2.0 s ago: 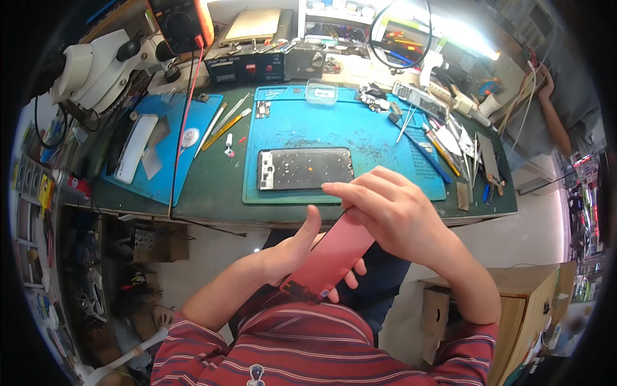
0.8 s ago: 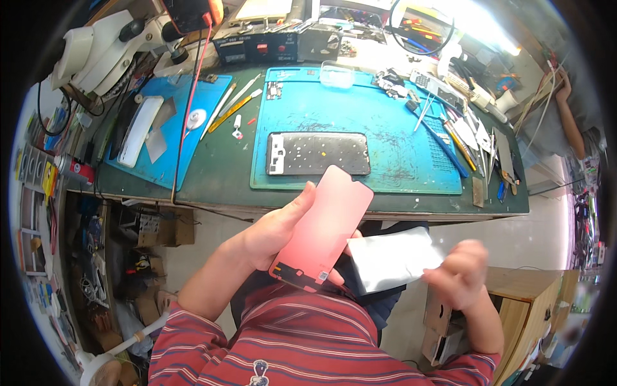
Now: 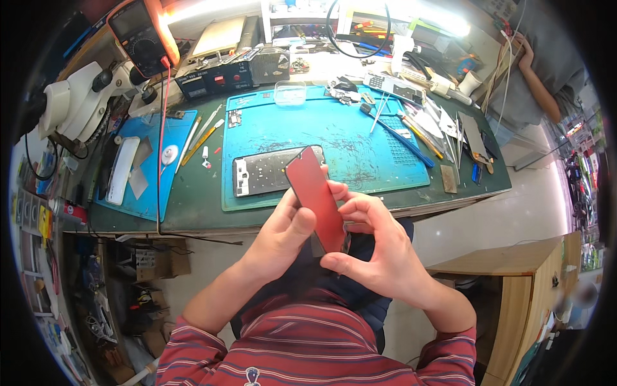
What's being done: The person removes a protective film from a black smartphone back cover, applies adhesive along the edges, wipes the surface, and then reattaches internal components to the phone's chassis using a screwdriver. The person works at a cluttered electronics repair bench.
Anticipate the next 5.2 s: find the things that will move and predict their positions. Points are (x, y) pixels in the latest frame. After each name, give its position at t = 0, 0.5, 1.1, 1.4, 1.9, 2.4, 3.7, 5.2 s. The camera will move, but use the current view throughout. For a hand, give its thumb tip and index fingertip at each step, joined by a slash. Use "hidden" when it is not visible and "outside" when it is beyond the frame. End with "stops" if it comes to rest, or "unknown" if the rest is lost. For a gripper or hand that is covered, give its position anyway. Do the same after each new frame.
black phone screen panel with red backing: (317, 200) (405, 188) (405, 190) (400, 196) (392, 216) (400, 225) (405, 243) (409, 252)
clear protective film with pull tab: hidden (405, 188) (402, 187) (398, 194) (382, 215) (364, 214) (362, 254) (359, 253)
left hand: (306, 213)/(329, 173) (371, 280)/(355, 210) (365, 258)/(357, 211) (361, 256)/(354, 213) (330, 219)/(314, 201) (314, 207)/(297, 195) (365, 279)/(355, 235) (361, 294)/(362, 239)
right hand: (323, 266)/(343, 211) (378, 224)/(402, 165) (389, 226)/(394, 174) (392, 232)/(394, 178) (404, 249)/(385, 194) (420, 256)/(386, 202) (410, 264)/(403, 231) (380, 302)/(413, 233)

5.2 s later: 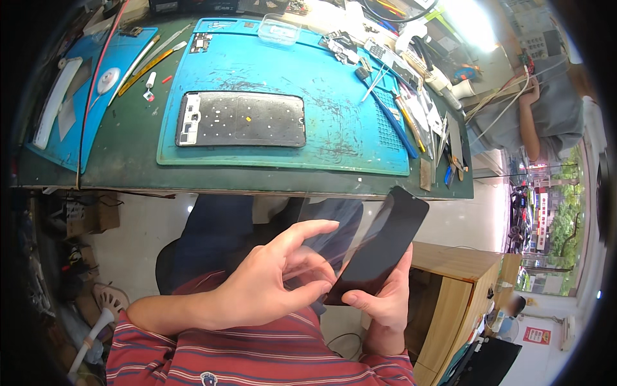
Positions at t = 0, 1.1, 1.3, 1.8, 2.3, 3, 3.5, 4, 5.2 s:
black phone screen panel with red backing: (380, 247) (401, 321) (396, 331) (395, 314) (437, 251) (380, 207) (383, 204) (383, 204) (389, 209)
clear protective film with pull tab: (326, 241) (346, 298) (344, 296) (308, 231) hidden hidden hidden hidden hidden
left hand: (325, 291)/(330, 223) (321, 287)/(335, 221) (314, 274)/(320, 210) (300, 271)/(307, 240) (433, 100)/(439, 64) (357, 214)/(369, 189) (328, 251)/(345, 198) (325, 237)/(330, 192) (324, 251)/(332, 214)
right hand: (341, 298)/(387, 226) (335, 299)/(362, 297) (349, 306)/(366, 301) (381, 287)/(386, 282) (409, 256)/(423, 245) (348, 233)/(397, 190) (345, 221)/(409, 189) (341, 226)/(407, 186) (343, 233)/(409, 192)

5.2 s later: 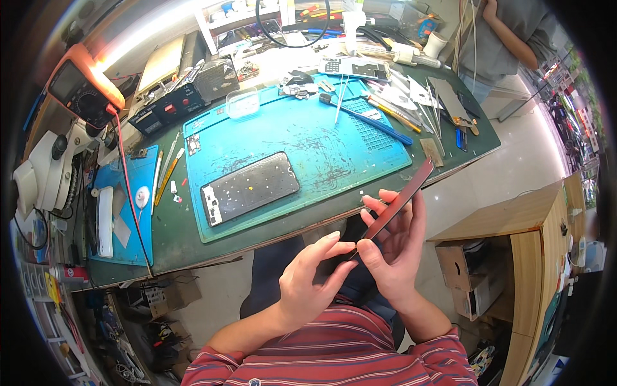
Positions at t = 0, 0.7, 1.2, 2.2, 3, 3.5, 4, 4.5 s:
black phone screen panel with red backing: (393, 207) (394, 209) (393, 211) (428, 212) (419, 198) (357, 151) (310, 133) (255, 131)
black phone chassis: (250, 188) (250, 188) (250, 188) (243, 190) (236, 161) (239, 146) (234, 145) (229, 145)
left hand: (353, 264)/(337, 234) (351, 262)/(332, 233) (347, 272)/(314, 228) (246, 200)/(231, 172) (191, 123)/(253, 127) (208, 122)/(254, 117) (193, 121)/(246, 115) (186, 129)/(254, 117)
right hand: (357, 245)/(412, 181) (357, 246)/(413, 183) (358, 247)/(412, 185) (398, 241)/(441, 195) (400, 235)/(425, 174) (342, 196)/(358, 130) (293, 178)/(319, 113) (247, 183)/(263, 109)

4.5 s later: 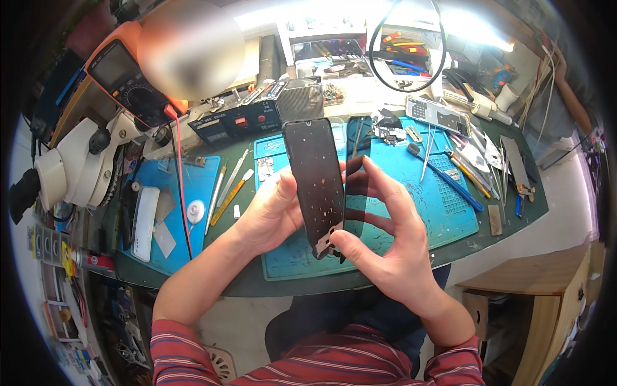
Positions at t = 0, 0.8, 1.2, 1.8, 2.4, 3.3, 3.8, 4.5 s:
black phone screen panel with red backing: (355, 183) (342, 185) (341, 186) (329, 184) stops
black phone chassis: (316, 186) (314, 187) (312, 187) (298, 183) (302, 187) (314, 186) (319, 188) (321, 187)
left hand: (282, 171)/(345, 159) (291, 177)/(336, 157) (289, 176)/(331, 150) (286, 179)/(330, 159) (290, 184)/(329, 163) (294, 186)/(328, 165) (296, 191)/(331, 164) (299, 196)/(332, 164)
right hand: (337, 238)/(367, 160) (328, 237)/(352, 162) (331, 235)/(350, 162) (326, 236)/(350, 164) (321, 239)/(344, 165) (321, 241)/(341, 168) stops

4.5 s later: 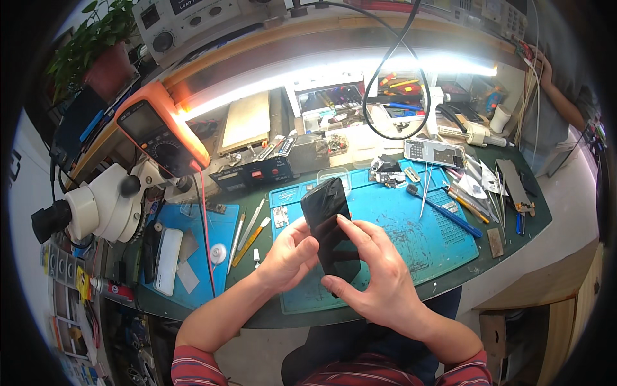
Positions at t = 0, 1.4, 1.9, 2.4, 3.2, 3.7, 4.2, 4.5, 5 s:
black phone screen panel with red backing: (334, 230) (326, 235) (326, 241) (313, 236) (315, 235) (314, 235) (327, 233) (329, 236) (324, 250)
black phone chassis: (330, 232) (326, 237) (326, 243) (313, 236) (315, 235) (314, 235) (327, 233) (329, 236) (324, 250)
left hand: (309, 241)/(339, 210) (306, 259)/(337, 212) (306, 265)/(344, 219) (257, 208)/(332, 205) (258, 200)/(330, 200) (257, 202)/(330, 201) (286, 212)/(339, 216) (312, 236)/(329, 218) (323, 252)/(326, 235)
right hand: (330, 279)/(344, 218) (327, 287)/(337, 227) (325, 292)/(335, 232) (356, 275)/(342, 271) (349, 275)/(332, 263) (347, 275)/(333, 266) (349, 281)/(341, 263) (352, 283)/(348, 269) (347, 293)/(344, 275)

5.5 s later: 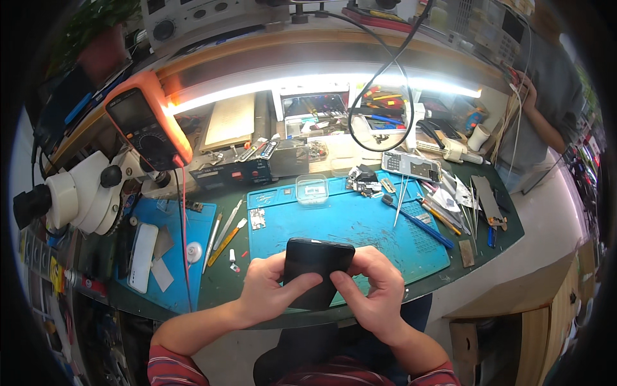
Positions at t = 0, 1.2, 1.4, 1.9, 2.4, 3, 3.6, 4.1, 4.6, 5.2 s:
black phone screen panel with red backing: (314, 271) (308, 271) (317, 280) (313, 281) (315, 289) (318, 316) (319, 316) (312, 318) (290, 303) (284, 305)
black phone chassis: (314, 271) (308, 271) (317, 280) (313, 281) (315, 289) (318, 316) (319, 316) (312, 318) (290, 303) (284, 305)
white and grey glue gun: (415, 117) (415, 117) (415, 117) (415, 114) (467, 147) (467, 316) (447, 317) (504, 295) (439, 313) (426, 287)
left hand: (316, 279)/(318, 261) (312, 269)/(315, 239) (324, 278)/(326, 243) (312, 292)/(317, 255) (316, 296)/(325, 261) (328, 315)/(330, 288) (328, 316)/(326, 293) (324, 317)/(325, 292) (303, 299)/(297, 267) (298, 298)/(286, 268)
right hand: (332, 276)/(336, 253) (381, 240)/(382, 234) (436, 160)/(444, 152) (403, 127)/(434, 116) (485, 166)/(484, 137) (463, 356)/(444, 331) (436, 357)/(424, 322) (481, 333)/(487, 293) (428, 312)/(427, 302) (412, 285)/(411, 279)

